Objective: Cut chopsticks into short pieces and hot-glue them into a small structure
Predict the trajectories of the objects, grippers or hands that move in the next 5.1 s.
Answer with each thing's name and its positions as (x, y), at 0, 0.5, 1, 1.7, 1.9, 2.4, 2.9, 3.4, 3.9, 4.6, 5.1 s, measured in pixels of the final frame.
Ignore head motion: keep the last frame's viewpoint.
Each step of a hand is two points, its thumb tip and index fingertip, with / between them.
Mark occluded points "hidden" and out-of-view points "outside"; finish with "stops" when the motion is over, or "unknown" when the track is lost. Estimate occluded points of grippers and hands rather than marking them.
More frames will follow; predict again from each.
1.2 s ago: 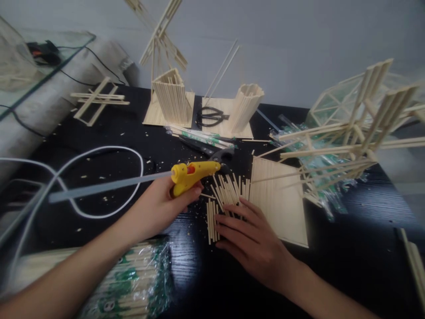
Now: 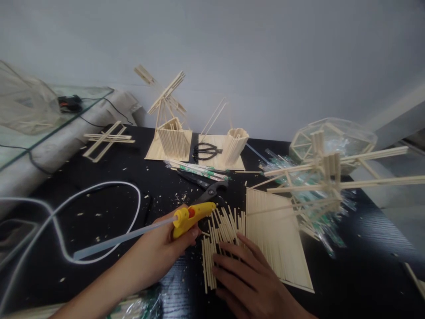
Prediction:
left hand: (201, 229)/(201, 229) (201, 229)/(201, 228) (198, 227)/(200, 223) (202, 233)/(203, 223) (203, 235)/(202, 229) (201, 237)/(203, 225) (201, 237)/(204, 221) (205, 239)/(207, 223) (201, 235)/(204, 221) stops
right hand: (223, 281)/(213, 273) (221, 283)/(215, 276) (220, 286)/(213, 287) (219, 288)/(209, 277) (219, 290)/(209, 282) (217, 288)/(208, 275) (218, 292)/(211, 289) (217, 295)/(208, 290) (218, 301)/(204, 294) (210, 295)/(199, 292) (229, 294)/(218, 282)

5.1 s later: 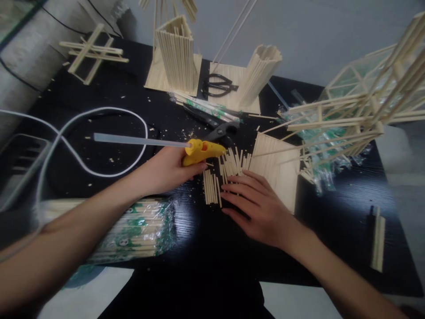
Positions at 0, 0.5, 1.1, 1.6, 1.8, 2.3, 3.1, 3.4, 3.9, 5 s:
yellow hot glue gun: (202, 150) (202, 150) (203, 150) (203, 151) (203, 151) (203, 151) (203, 151) (204, 151) (186, 127) (188, 128)
left hand: (209, 166)/(210, 154) (209, 167)/(207, 159) (210, 168)/(212, 158) (210, 168)/(210, 165) (209, 168)/(209, 165) (210, 168)/(212, 159) (209, 169)/(209, 164) (209, 169)/(211, 164) (201, 147)/(199, 145) (197, 146)/(197, 144)
right hand: (227, 206)/(219, 198) (225, 204)/(218, 196) (221, 201)/(216, 194) (220, 200)/(216, 193) (220, 200)/(215, 194) (227, 197)/(221, 194) (225, 204)/(216, 197) (223, 204)/(214, 196) (219, 190)/(217, 183) (227, 182)/(219, 172)

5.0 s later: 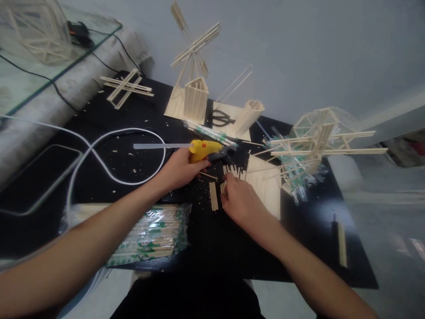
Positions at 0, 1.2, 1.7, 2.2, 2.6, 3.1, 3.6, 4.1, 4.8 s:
yellow hot glue gun: (203, 149) (201, 146) (200, 144) (198, 144) (199, 146) (198, 144) (199, 145) (201, 148) (210, 160)
short chopstick piece: (208, 175) (208, 175) (208, 175) (208, 175) (208, 175) (207, 176) (219, 175) (224, 194) (218, 194)
short chopstick piece: hidden hidden hidden (220, 157) (216, 167) (216, 167) (216, 167) (216, 167) hidden
left hand: (209, 162)/(207, 161) (208, 160)/(205, 159) (208, 159)/(205, 157) (209, 157)/(204, 156) (207, 158)/(205, 158) (206, 158)/(204, 158) (206, 159)/(203, 158) (208, 162)/(205, 161) (214, 172)/(213, 169)
right hand: (229, 192)/(223, 184) (227, 195)/(222, 187) (250, 197)/(251, 188) (225, 157)/(228, 154) (225, 170)/(226, 166) (219, 178)/(215, 176) (235, 188)/(224, 179) (233, 208)/(228, 199) (227, 205)/(221, 200)

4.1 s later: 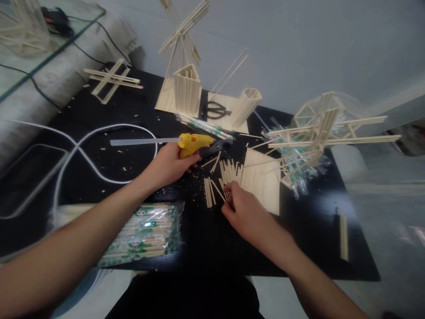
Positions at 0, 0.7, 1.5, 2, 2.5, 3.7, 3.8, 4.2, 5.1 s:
yellow hot glue gun: (193, 143) (203, 156) (205, 159) (206, 161) (206, 162) (207, 163) (207, 162) (203, 158) (199, 150)
row of short chopstick pieces: (209, 192) (209, 192) (208, 193) (208, 195) (208, 196) (209, 193) (209, 193) (211, 192) (217, 202)
left hand: (201, 157)/(199, 156) (208, 168)/(207, 165) (211, 172)/(210, 167) (212, 174)/(213, 171) (212, 176)/(210, 172) (212, 175)/(210, 170) (212, 175)/(210, 171) (209, 171)/(208, 169) (211, 162)/(207, 164)
right hand: (229, 204)/(223, 195) (222, 201)/(217, 196) (215, 210)/(206, 207) (213, 211)/(205, 207) (212, 210)/(204, 206) (207, 210)/(203, 204) (207, 210)/(202, 203) (207, 215)/(207, 197) (208, 211)/(210, 180)

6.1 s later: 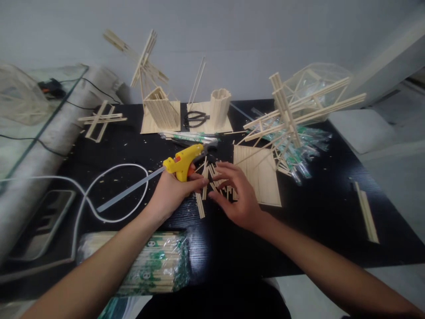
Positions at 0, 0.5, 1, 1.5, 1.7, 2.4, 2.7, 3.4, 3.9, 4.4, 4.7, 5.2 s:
yellow hot glue gun: (183, 161) (185, 163) (203, 176) (205, 178) (206, 178) (205, 179) (207, 179) (193, 167) (194, 169) (193, 166) stops
pair of short chopstick pieces: (205, 183) (207, 185) (213, 193) hidden hidden hidden hidden (208, 190) stops
left hand: (209, 180)/(195, 170) (210, 183)/(197, 172) (217, 196)/(206, 183) (216, 198)/(207, 185) (215, 198)/(207, 186) (214, 198)/(207, 191) (213, 199)/(207, 189) (209, 186)/(203, 188) (210, 188)/(204, 188) (211, 187)/(204, 183) (213, 189)/(204, 181) (212, 187)/(202, 177)
right hand: (212, 193)/(214, 175) (215, 184)/(212, 183) (218, 177)/(222, 172) (219, 174)/(221, 174) (220, 174)/(221, 175) (227, 172)/(224, 170) (226, 174)/(224, 173) (298, 168)/(300, 184) (303, 155)/(303, 163) (290, 177)/(295, 185) (227, 200)/(229, 179) (210, 208)/(210, 172)

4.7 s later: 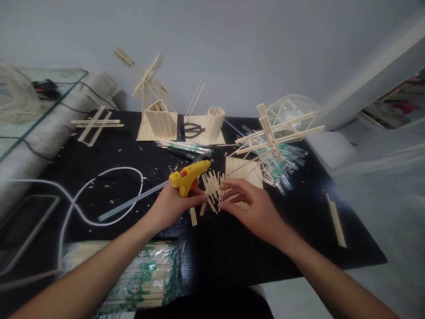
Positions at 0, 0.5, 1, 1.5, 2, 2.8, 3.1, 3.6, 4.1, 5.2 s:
yellow hot glue gun: (189, 175) (187, 174) (185, 173) (184, 172) (187, 173) (170, 163) (175, 172) (167, 172) (190, 182) (197, 187)
pair of short chopstick pieces: (204, 201) (204, 200) (204, 199) (204, 199) (205, 200) (204, 211) (203, 213) (202, 212) (200, 211) (200, 209)
left hand: (208, 197)/(199, 189) (207, 195)/(197, 186) (208, 194)/(197, 184) (208, 194)/(196, 184) (208, 196)/(197, 185) (189, 171)/(182, 173) (188, 179)/(179, 177) (178, 180)/(174, 180) (188, 197)/(187, 187) (191, 198)/(193, 191)
right hand: (220, 208)/(222, 188) (204, 216)/(206, 181) (202, 215)/(209, 178) (202, 218)/(210, 181) (205, 217)/(211, 183) (207, 225)/(201, 195) (206, 229)/(200, 203) (207, 227)/(203, 212) (205, 226)/(198, 220) (205, 225)/(199, 222)

